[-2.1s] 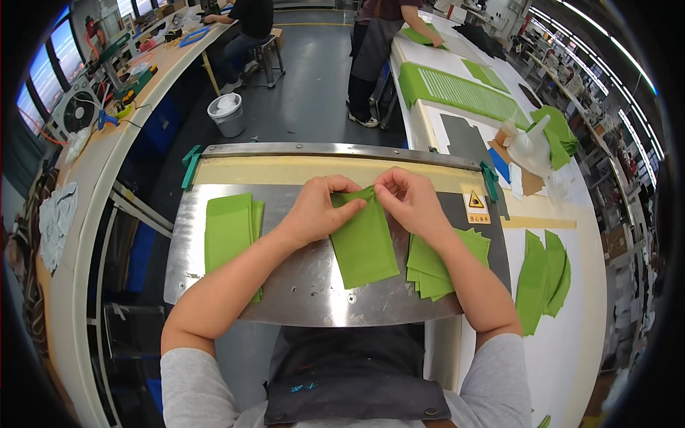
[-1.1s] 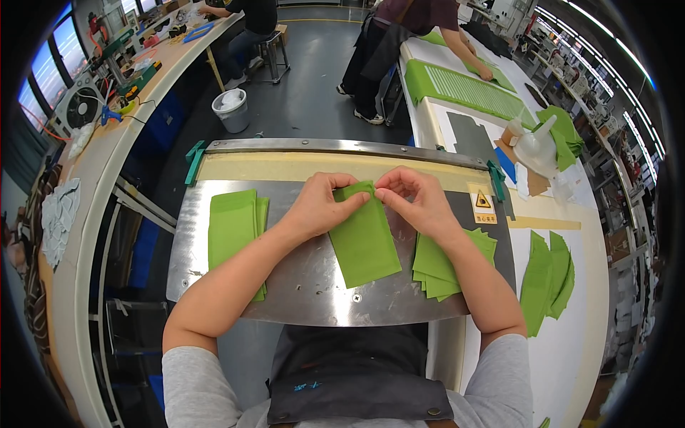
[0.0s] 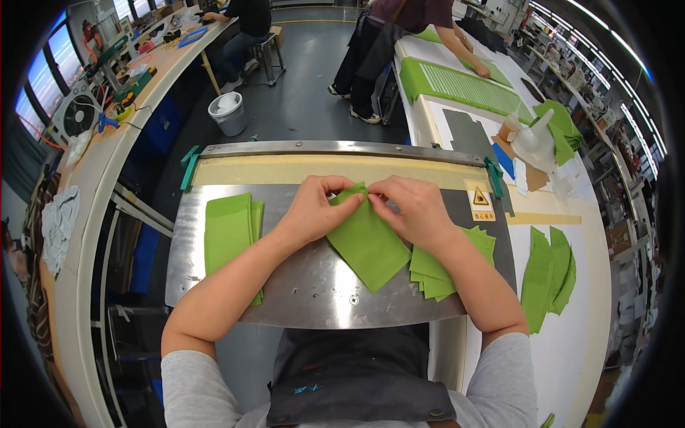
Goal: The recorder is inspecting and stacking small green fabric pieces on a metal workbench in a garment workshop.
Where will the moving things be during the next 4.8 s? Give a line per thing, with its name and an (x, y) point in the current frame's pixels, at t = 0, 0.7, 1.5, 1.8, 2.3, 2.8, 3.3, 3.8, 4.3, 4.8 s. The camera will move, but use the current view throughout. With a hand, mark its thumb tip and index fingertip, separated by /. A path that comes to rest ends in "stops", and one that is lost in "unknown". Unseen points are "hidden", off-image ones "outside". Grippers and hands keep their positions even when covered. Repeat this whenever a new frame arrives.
green fabric piece: (369, 240) (373, 245) (368, 221) (375, 198) (373, 192) (372, 195) (372, 178) stops
left hand: (361, 198)/(360, 199) (364, 207)/(359, 209) (351, 209)/(352, 182) (356, 198)/(352, 166) (357, 196)/(351, 165) (356, 197)/(350, 166) (351, 203)/(342, 174) (352, 204)/(342, 166) (354, 205)/(337, 164) (355, 204)/(336, 161)
right hand: (373, 200)/(374, 194) (376, 197)/(381, 195) (378, 200)/(379, 178) (391, 192)/(389, 167) (392, 188)/(390, 164) (389, 190)/(389, 166) (387, 194)/(390, 175) (394, 194)/(397, 168) stops

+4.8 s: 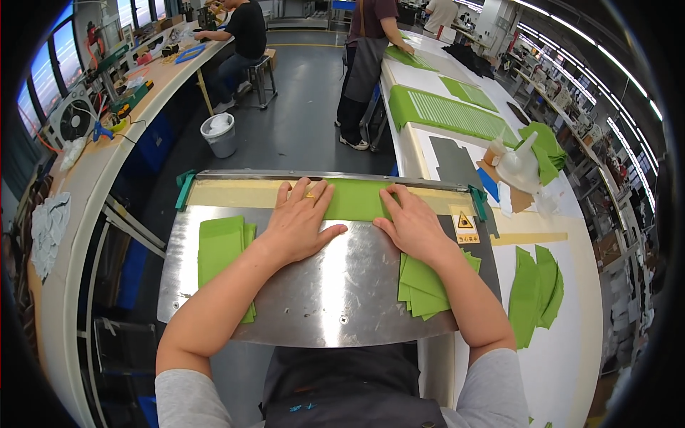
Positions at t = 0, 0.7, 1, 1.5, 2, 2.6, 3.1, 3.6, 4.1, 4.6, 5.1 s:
green fabric piece: (356, 200) (353, 206) (403, 219) (421, 271) stops
green fabric piece: (221, 248) (221, 248) (221, 248) (221, 248) (224, 279) (231, 268) (199, 257) (346, 223) (359, 225) stops
left hand: (342, 228)/(324, 187) (336, 219)/(322, 194) (278, 197)/(251, 197) (283, 148)/(269, 174) (245, 251)/(222, 259) (249, 273)/(230, 272) (188, 240)/(193, 245) (338, 208)/(330, 209) (352, 239)/(340, 199) (349, 231)/(335, 191) (349, 231)/(337, 190)
right hand: (377, 221)/(385, 193) (379, 219)/(383, 204) (438, 232)/(441, 226) (265, 329)/(256, 282) (259, 286)/(248, 252) (255, 276)/(247, 246) (237, 291)/(230, 265) (284, 338)/(278, 310) (372, 227)/(371, 200) (379, 219)/(378, 190) (379, 219)/(378, 194)

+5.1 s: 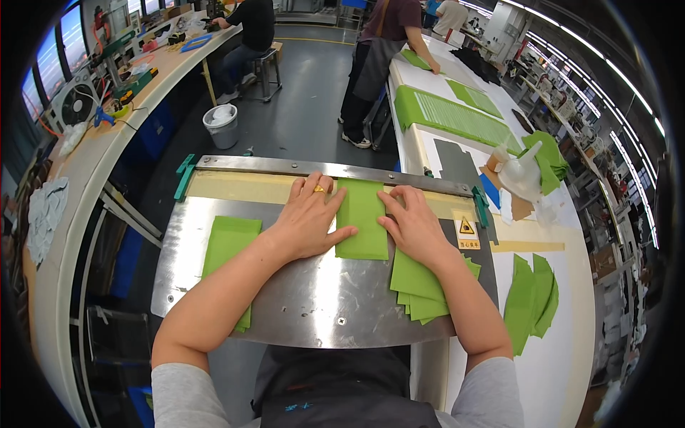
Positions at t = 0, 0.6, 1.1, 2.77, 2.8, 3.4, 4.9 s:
green fabric piece: (362, 220) (349, 221) (363, 223) (368, 212) (368, 212) (365, 199) (363, 202)
left hand: (351, 230)/(341, 188) (343, 226)/(352, 214) (343, 222)/(345, 200) (357, 229)/(351, 197) (354, 231)/(347, 199) (348, 227)/(336, 187) (345, 226)/(329, 188)
right hand: (382, 220)/(382, 194) (381, 225)/(379, 217) (376, 230)/(378, 203) (382, 230)/(375, 213) (383, 230)/(376, 213) (388, 221)/(390, 196) (389, 222)/(394, 196)

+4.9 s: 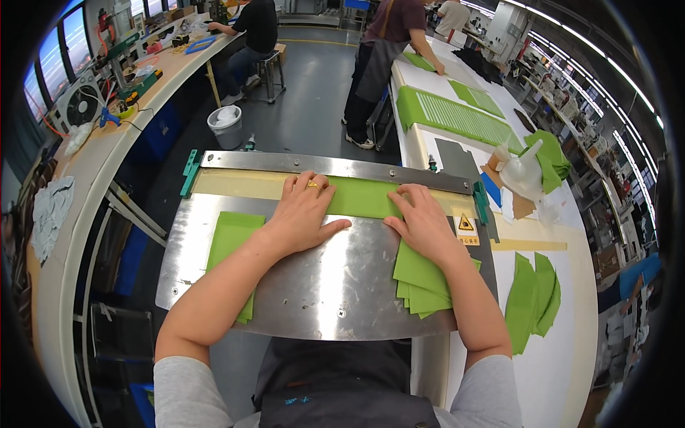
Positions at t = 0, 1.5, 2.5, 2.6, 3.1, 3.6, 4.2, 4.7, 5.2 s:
green fabric piece: (362, 199) (419, 272) stops
green fabric piece: (234, 238) (239, 266) (361, 219) (362, 219) (363, 216) (363, 217) (352, 225) (359, 218) (360, 213)
left hand: (345, 223)/(330, 187) (261, 241)/(249, 248) (348, 223)/(348, 199) (347, 223)/(348, 195) (353, 220)/(343, 184) (353, 220)/(343, 187) (344, 228)/(360, 217) (346, 221)/(345, 198) (348, 214)/(344, 188)
right hand: (388, 220)/(394, 195) (286, 288)/(278, 270) (376, 223)/(374, 198) (375, 225)/(376, 197) (382, 218)/(383, 191) (382, 218)/(384, 193) (380, 224)/(377, 218) (376, 225)/(376, 201) (375, 223)/(378, 194)

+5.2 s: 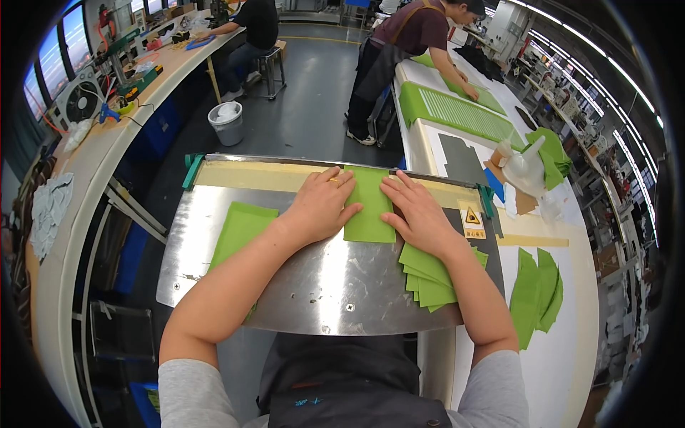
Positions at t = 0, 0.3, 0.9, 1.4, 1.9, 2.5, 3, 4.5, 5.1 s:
green fabric piece: (369, 205) (370, 206) (369, 207) (369, 206) (369, 206) (375, 208) (369, 190) (430, 263) (430, 263)
green fabric piece: (242, 230) (242, 230) (242, 230) (242, 230) (242, 230) (242, 230) (242, 230) (252, 260) (196, 231)
left hand: (356, 207)/(352, 181) (354, 208)/(349, 180) (352, 208)/(346, 180) (352, 208)/(346, 181) (352, 208)/(346, 182) (345, 211)/(341, 194) (349, 214)/(332, 189) (288, 229)/(271, 224) (193, 188)/(203, 191)
right hand: (384, 216)/(386, 187) (384, 216)/(389, 186) (381, 218)/(388, 186) (380, 209)/(387, 178) (382, 212)/(388, 190) (384, 214)/(387, 192) (390, 215)/(392, 195) (454, 280)/(450, 263) (279, 280)/(268, 246)

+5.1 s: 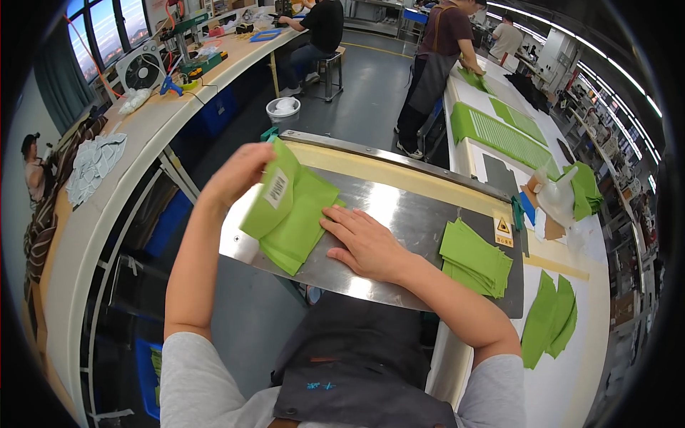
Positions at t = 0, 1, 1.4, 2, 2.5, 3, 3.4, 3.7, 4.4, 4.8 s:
green fabric piece: (272, 190) (415, 203) (414, 202) (415, 204) (413, 195) (415, 201) (413, 200) (412, 203) (418, 187) (413, 184)
left hand: (276, 155)/(283, 160) (403, 208)/(405, 184) (401, 204)/(401, 180) (403, 204)/(404, 181) (397, 221)/(419, 219) (406, 210)/(402, 181) (404, 208)/(400, 178) (398, 204)/(399, 178) (397, 203)/(393, 178) (396, 198)/(393, 176)
right hand: (333, 251)/(329, 219) (425, 214)/(430, 189) (427, 212)/(434, 188) (427, 208)/(433, 190) (429, 206)/(425, 189) (432, 211)/(432, 190) (427, 209)/(430, 188) (427, 210)/(430, 190) (435, 211)/(440, 196) (433, 212)/(437, 189)

